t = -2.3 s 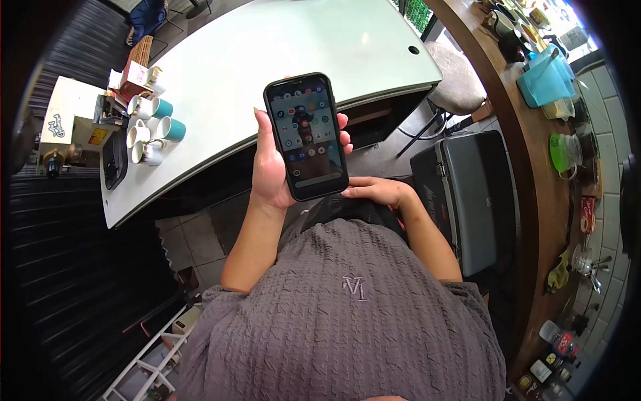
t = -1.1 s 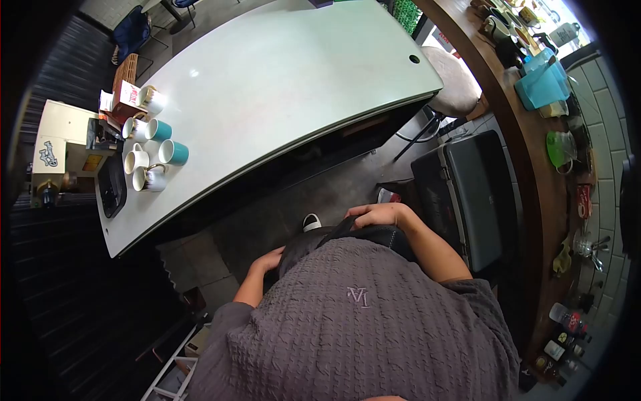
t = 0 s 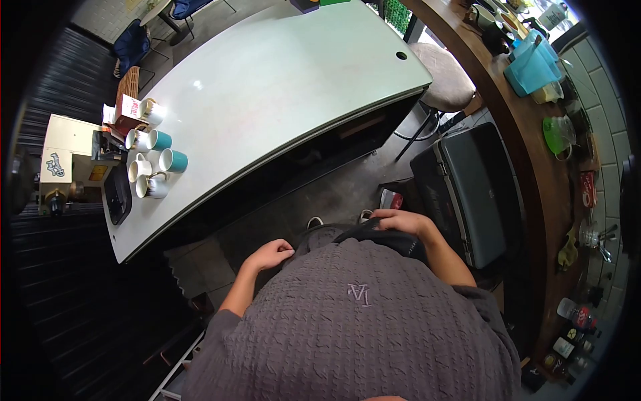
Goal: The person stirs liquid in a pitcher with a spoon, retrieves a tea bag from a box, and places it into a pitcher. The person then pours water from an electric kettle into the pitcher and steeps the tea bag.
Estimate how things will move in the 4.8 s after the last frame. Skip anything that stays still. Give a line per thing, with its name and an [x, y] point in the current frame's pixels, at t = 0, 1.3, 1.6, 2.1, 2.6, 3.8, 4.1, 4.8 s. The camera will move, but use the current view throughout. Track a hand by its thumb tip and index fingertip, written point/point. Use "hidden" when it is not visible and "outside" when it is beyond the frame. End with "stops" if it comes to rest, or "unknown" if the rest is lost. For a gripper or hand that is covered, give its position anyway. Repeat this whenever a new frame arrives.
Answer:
left hand: [291, 252]/[289, 246] [393, 235]/[395, 235] [352, 235]/[357, 223] [346, 246]/[344, 243] [352, 250]/[349, 248] [283, 243]/[282, 243] [265, 267]/[267, 256] [234, 262]/[236, 252]
right hand: [378, 230]/[369, 227] [427, 290]/[424, 284] [425, 292]/[422, 287] [381, 241]/[376, 234] [395, 267]/[386, 255] [372, 232]/[373, 229] [381, 230]/[382, 227] [337, 215]/[337, 208]

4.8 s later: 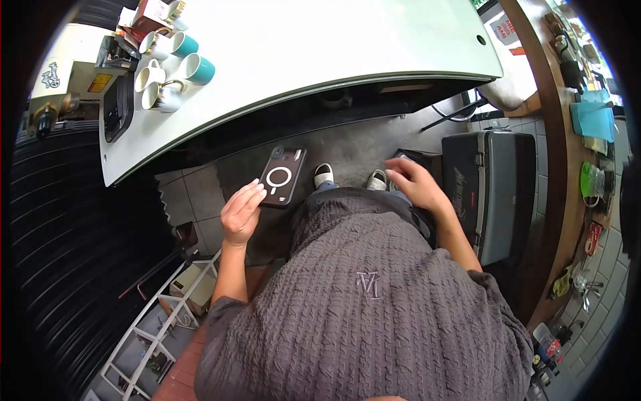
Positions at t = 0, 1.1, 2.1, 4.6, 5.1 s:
black smartphone: [281, 176] [482, 224] hidden hidden hidden
left hand: [255, 202]/[264, 191] [292, 140]/[293, 133] [372, 155]/[367, 148] [397, 156]/[390, 149] [397, 155]/[391, 149]
right hand: [390, 174]/[387, 166] [491, 219]/[481, 216] [521, 192]/[536, 192] [521, 187]/[530, 187] [521, 185]/[528, 186]

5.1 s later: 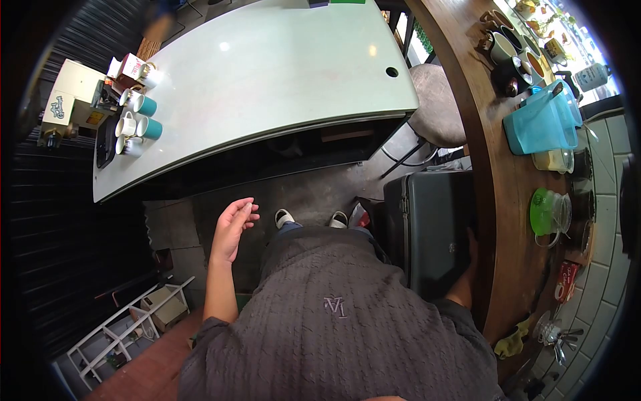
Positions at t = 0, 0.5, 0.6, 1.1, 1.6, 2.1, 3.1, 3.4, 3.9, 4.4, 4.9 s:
glass pitcher with green liquid: [550, 213] [550, 213] [550, 213] [550, 213] [550, 213] [550, 213] [550, 213] [550, 216] [517, 223] [324, 92] [243, 59]
metal spoon: [560, 228] [560, 228] [560, 228] [560, 228] [560, 228] [560, 228] [560, 228] [560, 232] [535, 241] [332, 91] [242, 53]
right hand: [464, 230]/[476, 229] [466, 230]/[477, 230] [467, 229]/[477, 229] [438, 206]/[442, 207] [336, 129]/[342, 124] [328, 142]/[335, 138] [554, 232]/[550, 241] [550, 224]/[543, 248] [516, 245]/[512, 276] [321, 108]/[334, 134] [237, 68]/[253, 76]

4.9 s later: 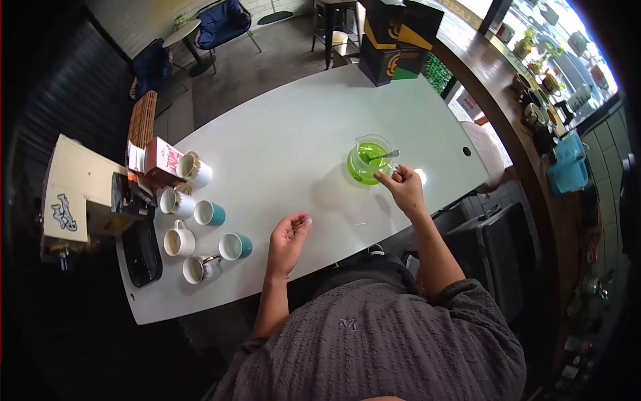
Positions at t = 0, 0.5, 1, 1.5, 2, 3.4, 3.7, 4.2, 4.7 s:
glass pitcher with green liquid: [370, 160] [352, 152] [343, 154] [343, 156] stops
metal spoon: [382, 156] [362, 145] [354, 148] [355, 149] [352, 153] [345, 152] [342, 148] [345, 151] [339, 153]
left hand: [308, 223]/[308, 215] [298, 234]/[296, 226] [297, 244]/[294, 236] [292, 244]/[290, 236] [291, 243]/[289, 236] unknown
right hand: [377, 174]/[399, 183] [362, 162]/[386, 165] [354, 164]/[377, 165] [353, 165]/[375, 169] [356, 169]/[367, 156] [345, 148]/[346, 149] [343, 144]/[344, 143] [345, 149]/[345, 149] [344, 150]/[342, 148]

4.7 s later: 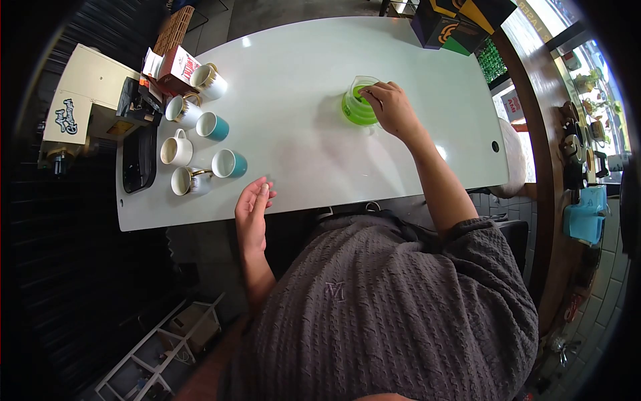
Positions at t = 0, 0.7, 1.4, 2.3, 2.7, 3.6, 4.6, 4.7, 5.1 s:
glass pitcher with green liquid: [361, 102] [361, 102] [361, 102] [358, 106] [335, 96] [351, 79] [388, 134] stops
metal spoon: [363, 95] [388, 92] [455, 114] [502, 143] [478, 120] [465, 122] [422, 124] [420, 122] [413, 120]
right hand: [369, 93]/[366, 91] [399, 102]/[394, 96] [470, 134]/[468, 125] [514, 161]/[511, 154] [494, 138]/[490, 131] [484, 140]/[479, 132] [434, 128]/[431, 124] [430, 125]/[426, 121] [419, 122]/[418, 119]

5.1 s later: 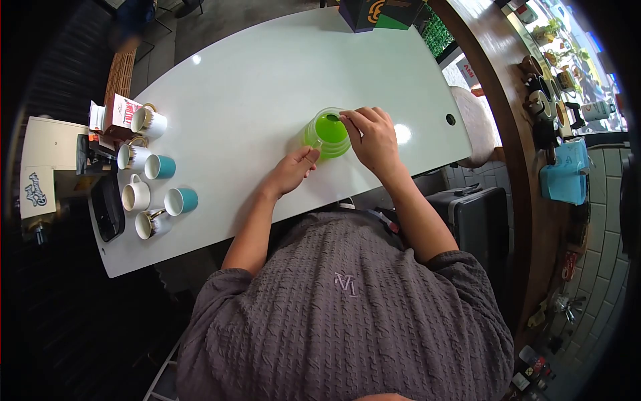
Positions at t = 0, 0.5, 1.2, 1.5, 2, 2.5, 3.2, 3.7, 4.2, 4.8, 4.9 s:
metal spoon: [340, 118] [332, 131] [326, 127] [337, 135] [327, 129] [334, 123] [337, 124] [338, 134] [345, 129] [343, 124] [342, 124]
left hand: [319, 149]/[315, 167] [322, 149]/[319, 167] [323, 151]/[322, 166] [323, 152]/[322, 166] [324, 153]/[323, 165] [322, 153]/[322, 167] [322, 154]/[321, 167] [322, 153]/[319, 170] [321, 153]/[319, 166] [310, 162]/[309, 156] [307, 164]/[305, 158]
right hand: [345, 119]/[345, 115] [336, 126]/[338, 125] [332, 132]/[330, 128] [336, 131]/[339, 128] [330, 135]/[328, 129] [337, 127]/[338, 123] [339, 124]/[340, 120] [343, 124]/[343, 123] [351, 118]/[351, 113] [345, 110]/[342, 104] [345, 111]/[342, 105]

